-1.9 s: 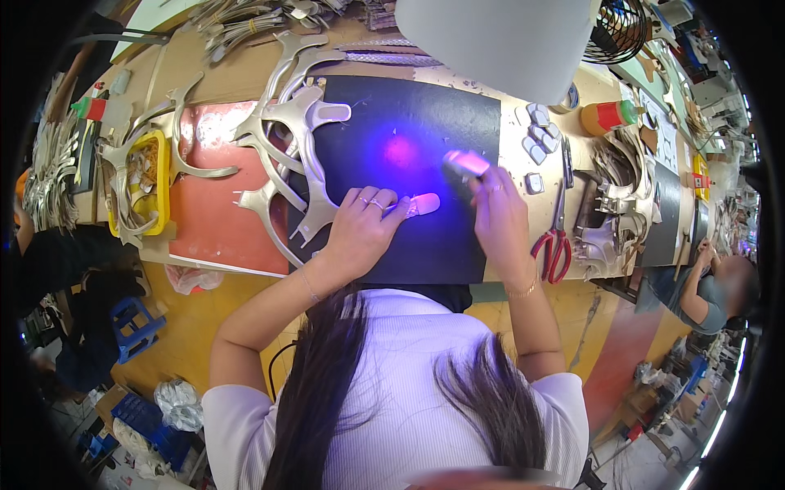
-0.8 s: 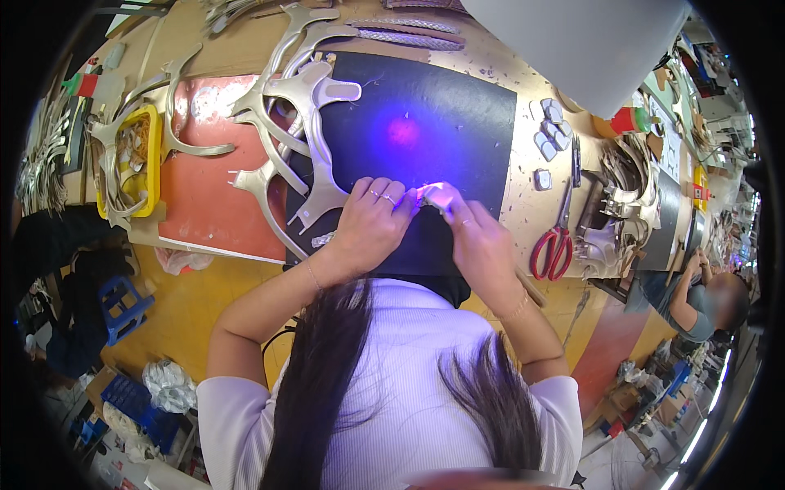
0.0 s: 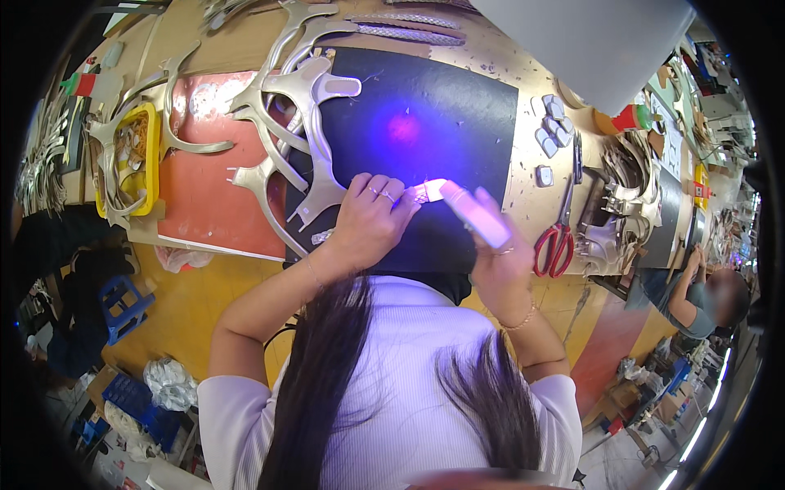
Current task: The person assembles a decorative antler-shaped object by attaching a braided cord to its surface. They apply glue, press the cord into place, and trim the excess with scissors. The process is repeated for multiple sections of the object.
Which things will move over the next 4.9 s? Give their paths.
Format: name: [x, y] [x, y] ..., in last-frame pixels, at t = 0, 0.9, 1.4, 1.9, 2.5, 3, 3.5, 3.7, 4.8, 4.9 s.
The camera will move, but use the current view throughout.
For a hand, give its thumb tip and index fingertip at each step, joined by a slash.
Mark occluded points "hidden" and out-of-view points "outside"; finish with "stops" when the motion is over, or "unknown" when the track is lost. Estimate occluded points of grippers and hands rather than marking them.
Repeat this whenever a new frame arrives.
wooden-handled hammer: [483, 228] [515, 202] [533, 200] [526, 196] [480, 196] [489, 152] [484, 193] [483, 202] [488, 196] [493, 183]
gold antler-shaped piece with braid attached: [325, 192] [307, 187] [321, 191] [309, 145] [322, 151] [325, 149] [323, 147] [324, 148] [327, 162] [347, 185]
left hand: [413, 208]/[407, 195] [321, 185]/[346, 173] [331, 207]/[356, 176] [326, 131]/[351, 113] [337, 135]/[358, 126] [338, 133]/[360, 125] [339, 132]/[359, 127] [340, 134]/[359, 128] [345, 187]/[368, 160] [365, 221]/[376, 185]
right hand: [456, 218]/[454, 186] [511, 202]/[510, 175] [531, 202]/[525, 184] [522, 200]/[520, 178] [452, 170]/[445, 134] [469, 157]/[467, 139] [454, 163]/[455, 138] [451, 175]/[450, 147] [428, 193]/[451, 137] [421, 226]/[420, 164]

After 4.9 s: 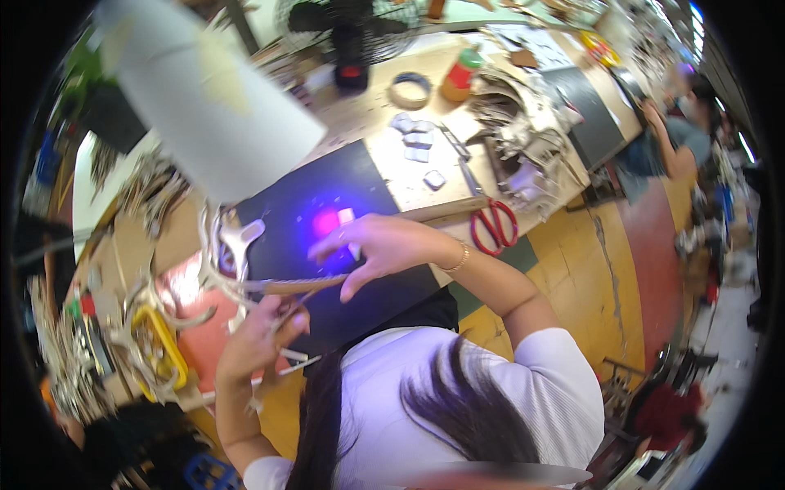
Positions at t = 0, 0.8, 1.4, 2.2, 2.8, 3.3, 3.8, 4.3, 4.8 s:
gold antler-shaped piece with braid attached: [282, 300] [631, 85] hidden hidden hidden hidden hidden hidden hidden
braided metallic strip: hidden hidden hidden hidden hidden hidden [234, 118] [236, 277] [278, 243]
left hand: [306, 316]/[306, 288] [319, 282]/[302, 237] [213, 253]/[198, 243] [242, 130]/[232, 117] [243, 96]/[243, 90] [244, 100]/[241, 87] [222, 142]/[218, 138] [231, 313]/[234, 290] [270, 259]/[280, 237]
right hand: [343, 297]/[322, 255] [610, 89]/[611, 75] [568, 133]/[558, 98] [351, 236]/[338, 223] [272, 143]/[263, 127] [262, 102]/[247, 77] [259, 105]/[238, 82] [285, 144]/[273, 118] [423, 150]/[420, 133]

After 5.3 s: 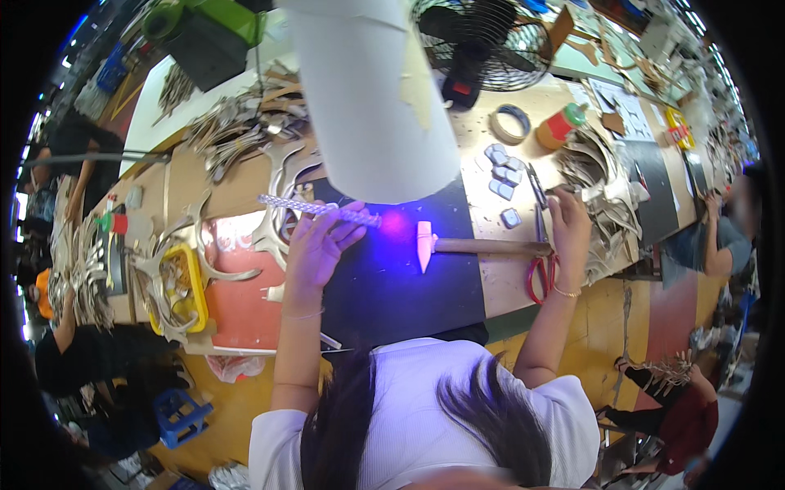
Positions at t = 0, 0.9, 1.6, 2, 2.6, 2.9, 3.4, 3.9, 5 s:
braided metallic strip: [319, 209] [300, 198] [344, 217] [358, 240] [379, 233] [390, 239] [395, 240] [400, 236] [382, 245]
glue bottle with red label and green cap: [558, 127] [558, 127] [558, 127] [567, 133] [581, 189] [562, 176] [570, 187] [553, 202] [525, 173]
left hand: [326, 211]/[332, 199] [330, 192]/[323, 189] [355, 218]/[351, 197] [360, 230]/[357, 210] [405, 218]/[403, 209] [417, 217]/[415, 208] [419, 220]/[418, 209] [423, 217]/[420, 211] [424, 230]/[422, 212]
right hand: [553, 201]/[556, 194] [550, 284]/[560, 251] [594, 130]/[565, 125] [564, 137]/[565, 130] [551, 196]/[569, 175] [527, 193]/[554, 158] [538, 195]/[564, 162] [520, 228]/[543, 165] [542, 188]/[526, 150]

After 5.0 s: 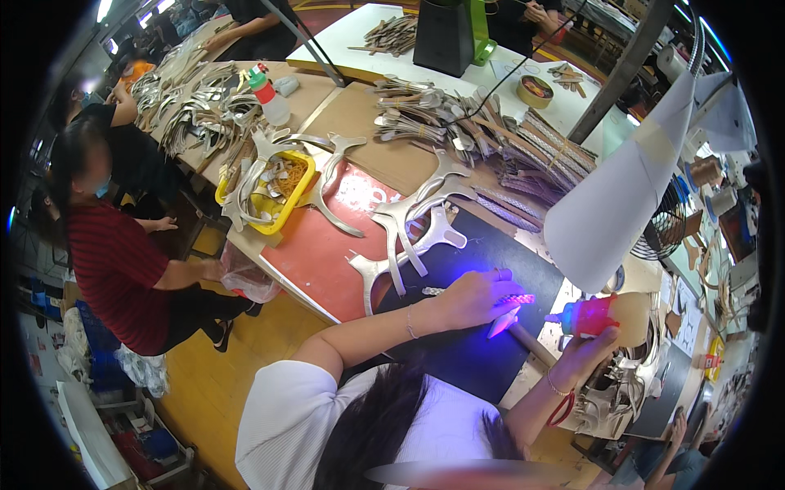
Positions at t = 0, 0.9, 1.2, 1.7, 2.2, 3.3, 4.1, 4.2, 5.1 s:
braided metallic strip: [478, 295] [476, 299] [473, 299] [477, 295] [477, 295] [481, 301] [485, 301] [485, 301] [488, 264]
glue bottle with red label and green cap: [604, 317] [609, 311] [607, 310] [603, 301] [593, 309] [601, 318] [602, 319] [601, 320] [638, 284]
left hand: [517, 307]/[523, 294] [514, 312]/[516, 299] [508, 310]/[513, 298] [507, 306]/[512, 293] [506, 308]/[511, 294] [513, 313]/[516, 299] [514, 312]/[520, 299] [512, 310]/[518, 295] [501, 279]/[502, 270]
right hand: [612, 335]/[613, 301] [619, 326]/[616, 294] [622, 318]/[614, 290] [613, 311]/[610, 286] [579, 314]/[596, 293] [582, 322]/[614, 306] [581, 328]/[605, 303] [580, 329]/[605, 304] [656, 285]/[641, 265]

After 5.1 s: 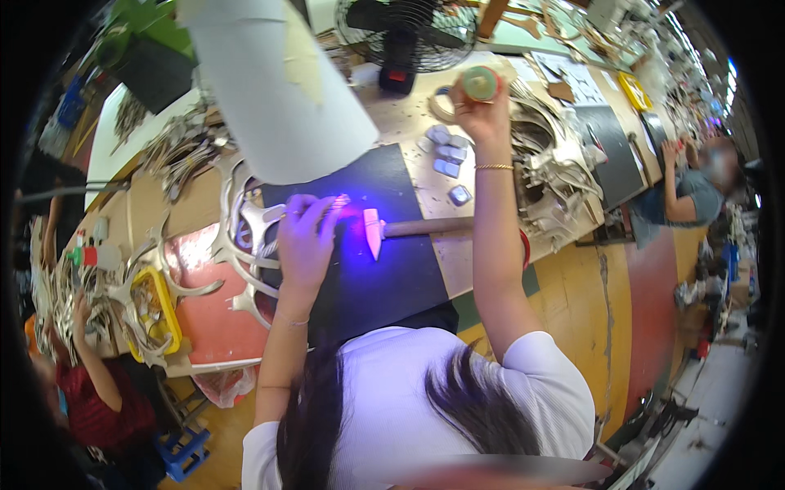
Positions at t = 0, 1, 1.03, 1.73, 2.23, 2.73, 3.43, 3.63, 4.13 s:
braided metallic strip: [313, 208] [301, 190] [300, 189] hidden hidden hidden hidden hidden hidden
braided metallic strip: hidden hidden hidden hidden [300, 199] [343, 231] [376, 254] [378, 257] [382, 258]
glue bottle with red label and green cap: [480, 88] [501, 96] stops
red-handled scissors: [522, 240] [522, 240] [522, 240] [522, 240] [500, 233] [527, 240] [397, 254] stops
left hand: [335, 209]/[330, 200] [346, 177]/[340, 169] [345, 169]/[339, 161] [327, 125]/[320, 116] [335, 152]/[331, 139] [362, 202]/[365, 191] [374, 210]/[370, 197] stops
right hand: [505, 74]/[471, 71] [507, 98]/[497, 81] [507, 97]/[496, 80] [509, 200]/[515, 199] [508, 254]/[515, 236] [534, 265]/[544, 249] [396, 285]/[387, 258] [395, 282]/[388, 258] [386, 284]/[387, 255]

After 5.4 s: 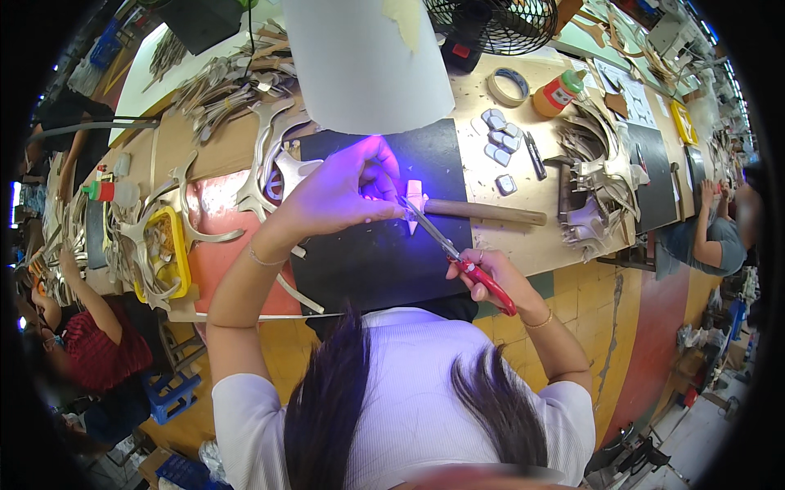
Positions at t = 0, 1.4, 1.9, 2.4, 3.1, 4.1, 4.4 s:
braided metallic strip: [374, 190] [358, 169] [358, 169] [358, 169] [358, 169] hidden hidden
braided metallic strip: hidden hidden hidden [416, 223] [423, 228] [388, 180] [372, 163]
red-handled scissors: [461, 260] [472, 249] [472, 230] [450, 223] [453, 225] [468, 250] [468, 252]
left hand: [402, 215]/[394, 174] [372, 82]/[367, 71] [375, 121]/[377, 98] [429, 187]/[432, 156] [435, 189]/[440, 162] [415, 190]/[419, 177] [411, 195]/[416, 183]
right hand: [459, 300]/[454, 278] [473, 271]/[464, 275] [473, 253]/[448, 245] [442, 246]/[426, 229] [432, 237]/[439, 239] [476, 276]/[446, 259] [474, 277]/[450, 264]

